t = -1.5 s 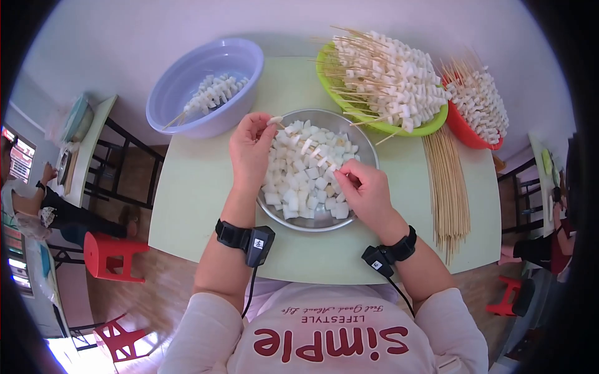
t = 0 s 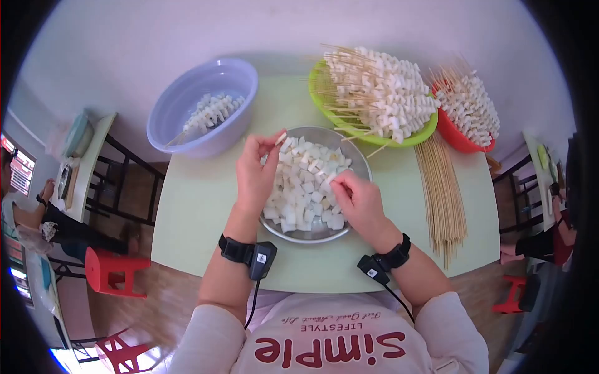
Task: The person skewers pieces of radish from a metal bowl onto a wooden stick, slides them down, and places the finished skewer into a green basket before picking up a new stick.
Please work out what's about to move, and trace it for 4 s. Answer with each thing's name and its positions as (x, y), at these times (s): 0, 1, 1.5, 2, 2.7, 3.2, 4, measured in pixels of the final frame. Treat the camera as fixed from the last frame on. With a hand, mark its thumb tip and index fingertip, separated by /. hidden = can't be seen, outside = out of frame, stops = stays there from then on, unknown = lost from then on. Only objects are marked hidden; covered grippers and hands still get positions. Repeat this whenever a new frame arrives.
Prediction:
left hand: (276, 146)/(273, 145) (275, 139)/(281, 139) (276, 173)/(272, 163) (267, 142)/(265, 136) stops

